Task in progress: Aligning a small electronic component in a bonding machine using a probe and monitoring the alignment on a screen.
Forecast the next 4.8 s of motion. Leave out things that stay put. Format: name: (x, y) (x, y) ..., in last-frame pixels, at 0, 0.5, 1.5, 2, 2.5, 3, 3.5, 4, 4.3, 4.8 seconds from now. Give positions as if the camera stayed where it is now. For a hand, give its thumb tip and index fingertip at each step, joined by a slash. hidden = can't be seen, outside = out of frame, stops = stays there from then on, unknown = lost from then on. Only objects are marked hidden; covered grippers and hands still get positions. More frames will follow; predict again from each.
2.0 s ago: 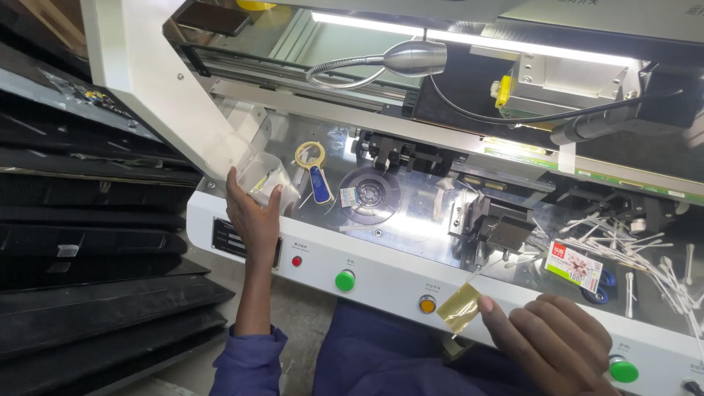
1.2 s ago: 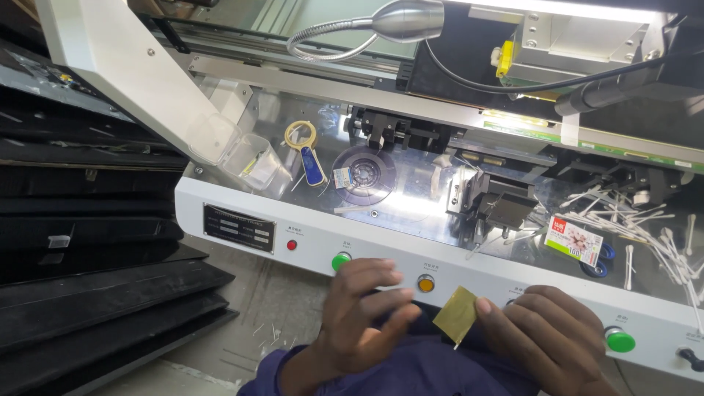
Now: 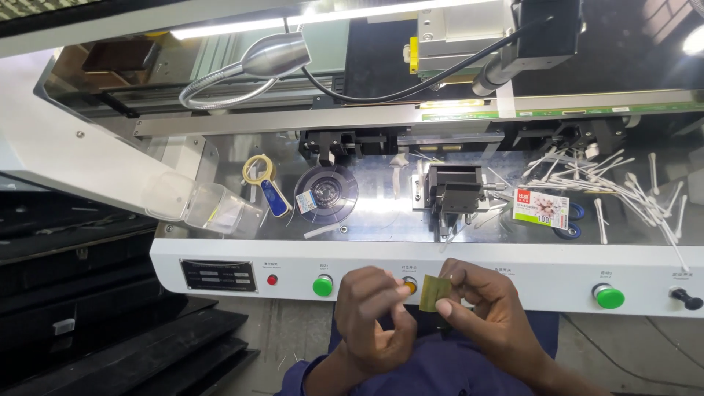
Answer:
yellow-green flexible chip film: (436, 294) (459, 271) (497, 251) (571, 250) (592, 251) (590, 251) (589, 253) (585, 254) stops
silver gooseneck spotlight: hidden outside outside (678, 186) (672, 205) (671, 204) (664, 204) (657, 203) (658, 202) (651, 200)
left hand: (395, 299)/(402, 290) (456, 274)/(448, 270) (501, 258)/(491, 257) (572, 256)/(558, 253) (591, 256)/(576, 252) (589, 257)/(575, 251) (590, 259)/(573, 255) (584, 262)/(566, 255) stops
right hand: (439, 300)/(455, 303) (493, 280)/(484, 266) outside outside/(648, 179) (699, 177)/(637, 203) (702, 177)/(638, 201) (694, 177)/(633, 201) (688, 177)/(628, 199) stops

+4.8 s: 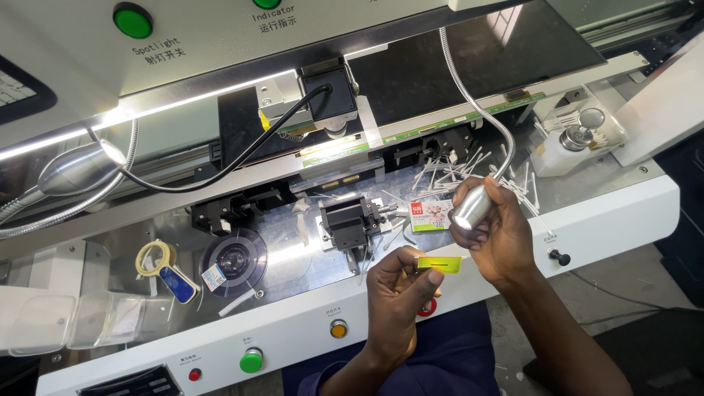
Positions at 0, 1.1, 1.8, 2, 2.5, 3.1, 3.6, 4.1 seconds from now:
yellow-green flexible chip film: (439, 264) (435, 271) (423, 262) (423, 262) (421, 262) (419, 263) (415, 264) (403, 264)
silver gooseneck spotlight: (472, 207) (469, 207) (464, 202) (465, 202) (464, 200) (463, 199) (464, 193) (466, 140)
left hand: (440, 272)/(429, 268) (436, 278)/(423, 277) (423, 270)/(410, 274) (423, 270)/(410, 273) (421, 271)/(408, 272) (420, 271)/(406, 274) (415, 271)/(402, 275) (404, 272)/(393, 279)
right hand: (489, 180)/(458, 206) (486, 181)/(455, 204) (484, 176)/(451, 198) (485, 175)/(450, 198) (484, 174)/(449, 197) (483, 173)/(448, 195) (483, 168)/(448, 187) (497, 117)/(458, 125)

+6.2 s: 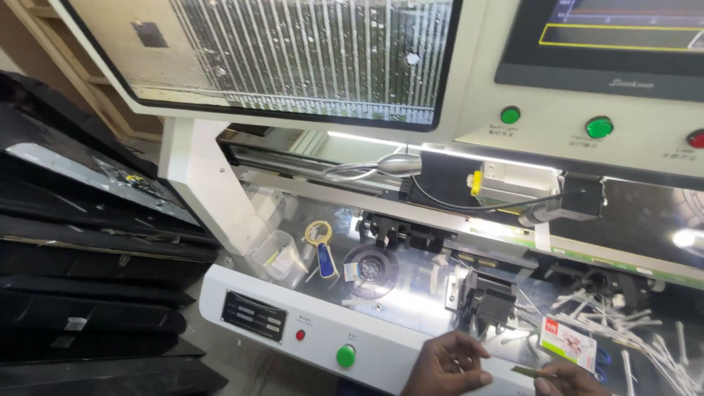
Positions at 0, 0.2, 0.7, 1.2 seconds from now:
yellow-green flexible chip film: hidden (514, 387) (498, 380) (443, 311)
left hand: (493, 377)/(487, 357) (490, 391)/(483, 376) (493, 383)/(482, 379) (438, 319)/(434, 321)

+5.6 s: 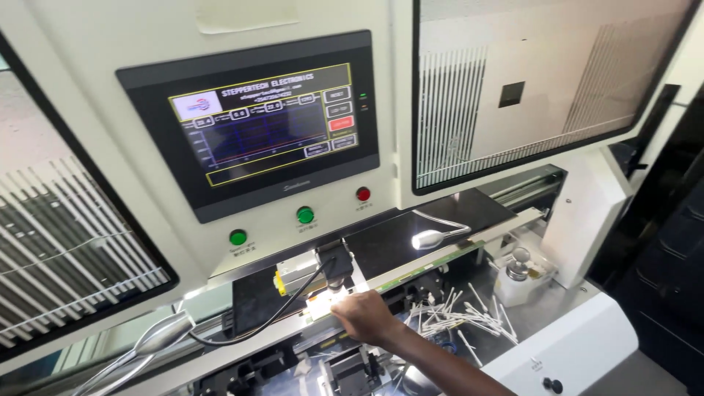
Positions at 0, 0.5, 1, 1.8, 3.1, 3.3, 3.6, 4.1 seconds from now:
yellow-green flexible chip film: hidden hidden outside outside (418, 383) (417, 382) (419, 375) (431, 375)
hinged metal film holder plate: (354, 385) (354, 385) (354, 385) (354, 385) outside outside (346, 386) (340, 363)
right hand: (340, 309)/(344, 322) (339, 306)/(349, 318) (340, 306)/(340, 309) outside/(383, 391) (423, 392)/(426, 392) (420, 392)/(422, 391) (422, 385)/(423, 383) (435, 387)/(433, 383)

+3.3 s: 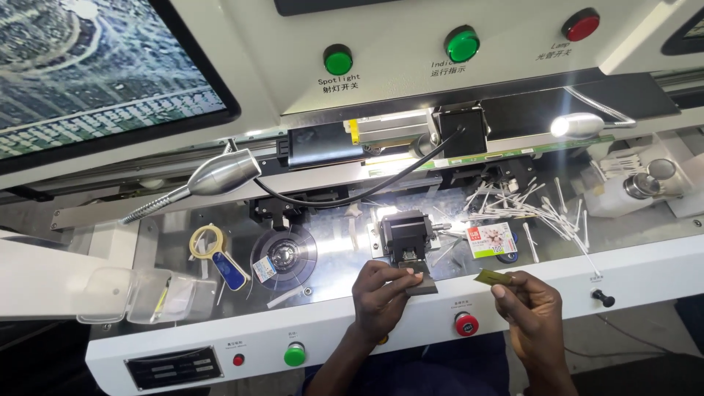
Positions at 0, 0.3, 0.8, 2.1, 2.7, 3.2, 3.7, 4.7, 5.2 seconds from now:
yellow-green flexible chip film: (494, 278) (500, 274) (514, 277) (449, 246) (456, 283) (439, 339) (426, 350) (425, 344) (424, 343)
hinged metal film holder plate: (418, 280) (419, 264) (425, 247) (421, 258) (426, 285) (418, 290) stops
left hand: (416, 280)/(417, 273) (425, 268)/(421, 255) (435, 259)/(428, 241) (428, 263)/(422, 246) (423, 278)/(424, 271) (403, 285)/(416, 276) (393, 324)/(398, 323) (410, 332)/(407, 342) (409, 332)/(406, 340)
right hand: (495, 289)/(496, 287) (502, 284)/(501, 282) (516, 290)/(512, 284) (452, 256)/(455, 251) (454, 290)/(455, 282) (445, 328)/(442, 328) (432, 339)/(434, 341) (432, 364)/(425, 359) (427, 353)/(424, 366)

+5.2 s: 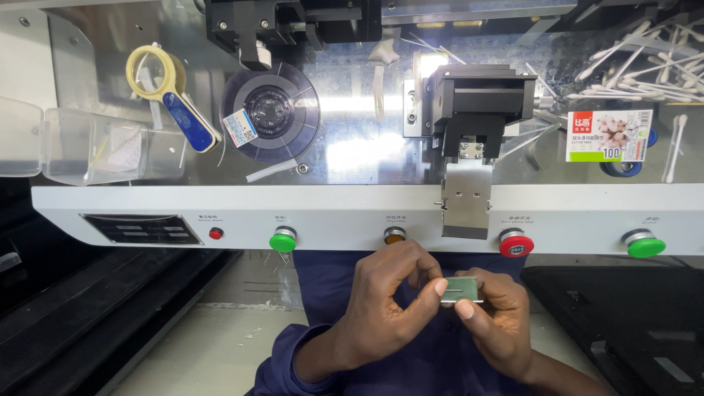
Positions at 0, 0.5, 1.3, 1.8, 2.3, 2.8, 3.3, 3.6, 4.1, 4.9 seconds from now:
yellow-green flexible chip film: (460, 290) (458, 281) (458, 282) (458, 271) (466, 266) (465, 261) (466, 259) (462, 258) stops
left hand: (444, 281)/(435, 288) (445, 278)/(434, 280) (447, 279)/(434, 276) (428, 239)/(423, 243) (463, 196)/(434, 238) (474, 183)/(437, 225) (473, 178)/(431, 193) (473, 179)/(434, 195) (474, 178)/(433, 193) (481, 179)/(440, 195)
right hand: (460, 302)/(448, 307) (454, 290)/(448, 303) (454, 290)/(452, 302) (462, 278)/(455, 296) (471, 272)/(464, 290) (472, 267)/(464, 286) (471, 264)/(464, 285) (468, 263)/(459, 282) (468, 256)/(459, 275) (467, 261)/(459, 281)

